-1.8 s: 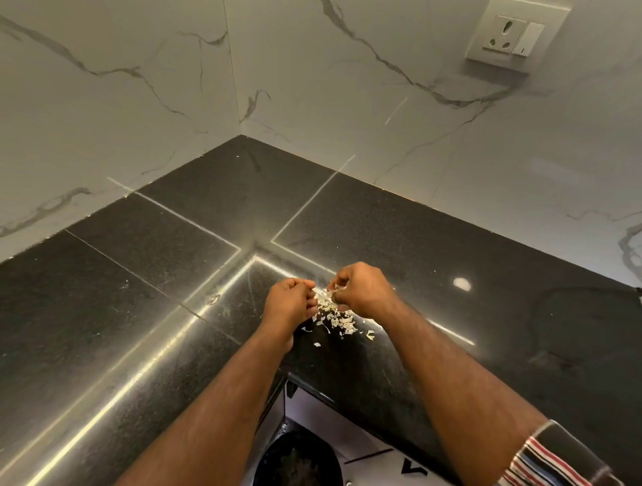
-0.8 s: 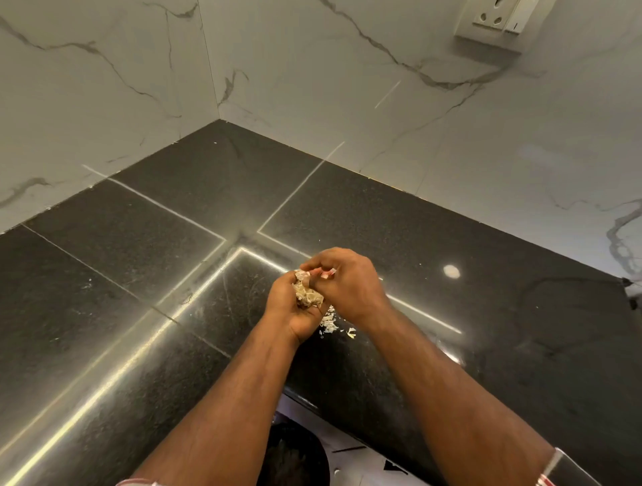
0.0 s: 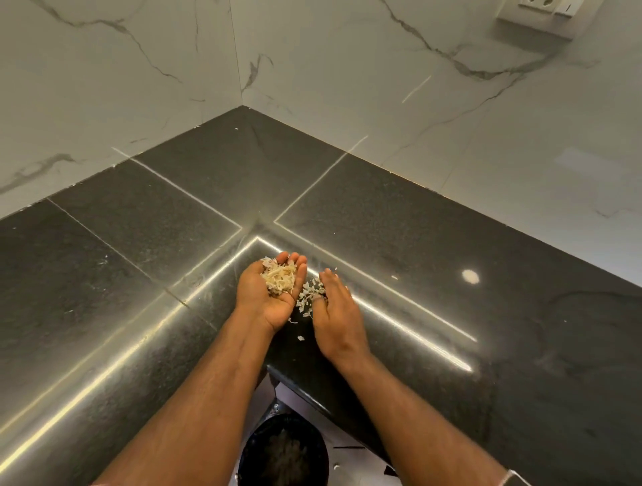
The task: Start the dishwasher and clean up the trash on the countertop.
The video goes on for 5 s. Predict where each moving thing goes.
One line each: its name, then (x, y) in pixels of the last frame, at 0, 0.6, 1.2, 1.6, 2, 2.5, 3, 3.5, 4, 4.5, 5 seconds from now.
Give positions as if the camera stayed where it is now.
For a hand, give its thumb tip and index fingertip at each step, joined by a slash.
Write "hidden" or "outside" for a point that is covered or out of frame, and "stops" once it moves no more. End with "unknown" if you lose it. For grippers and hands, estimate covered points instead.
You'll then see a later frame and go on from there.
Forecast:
clump of pale vegetable peels: (278, 276) (254, 289) (257, 324) (270, 404) (300, 412) (301, 409) (293, 404) stops
small pale peel scraps: (310, 296) (303, 307) (309, 312) (311, 318) (311, 318) (308, 333) (301, 346) (305, 339) (296, 358) (294, 341) (294, 347)
left hand: (274, 261)/(292, 254) (247, 272)/(265, 265) (251, 305)/(271, 298) (268, 380)/(292, 378) (301, 388)/(320, 384) (303, 380)/(324, 377) (293, 376)/(316, 370) (292, 378)/(315, 375) (291, 378)/(315, 368) stops
right hand: (316, 293)/(321, 268) (304, 293)/(292, 274) (324, 298)/(316, 274) (324, 295)/(314, 274) (333, 292)/(317, 278) (317, 324)/(299, 308) (335, 360)/(316, 335) (300, 288)/(283, 279) (310, 357)/(295, 328) (325, 327)/(314, 302) (278, 329)/(258, 319)

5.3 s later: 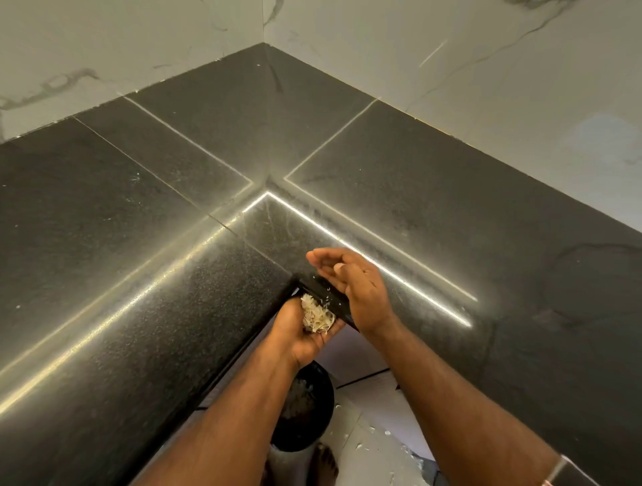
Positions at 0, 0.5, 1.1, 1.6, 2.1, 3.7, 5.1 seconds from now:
clump of pale vegetable peels: (316, 315) (317, 315) (305, 315) (305, 315) (298, 350) hidden (292, 395)
left hand: (317, 295)/(338, 285) (318, 297)/(340, 287) (314, 295)/(330, 291) (298, 302)/(318, 298) (302, 338)/(315, 336) (282, 385)/(290, 384) (502, 306)/(489, 274)
right hand: (335, 267)/(314, 255) (336, 276)/(319, 255) (310, 282)/(293, 266) (350, 337)/(341, 326) (328, 345)/(317, 334) (286, 393)/(292, 382) (578, 339)/(589, 317)

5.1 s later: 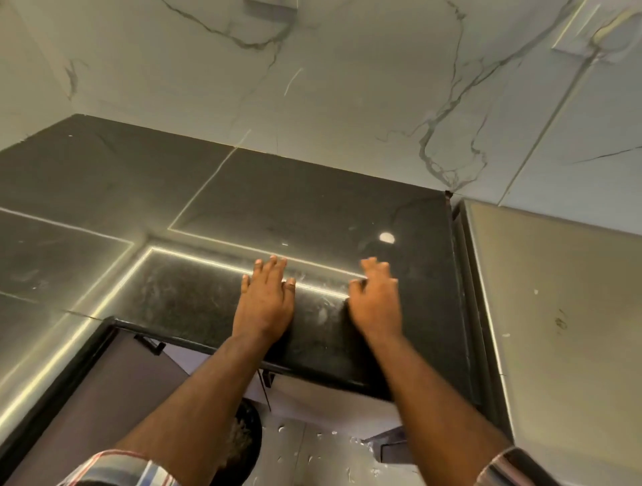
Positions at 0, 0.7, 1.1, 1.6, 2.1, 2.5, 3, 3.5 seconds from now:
left hand: (290, 279)/(282, 256) (256, 262)/(251, 246) (204, 262)/(208, 250) (127, 333)/(133, 315) (39, 367)/(44, 339) (41, 316)/(17, 294) (76, 295)/(70, 274) (82, 385)/(94, 372)
right hand: (357, 283)/(366, 263) (363, 225)/(383, 225) (196, 318)/(198, 288) (172, 347)/(178, 315) (126, 359)/(130, 323) (146, 282)/(160, 258) (123, 260)/(132, 239) (112, 383)/(103, 360)

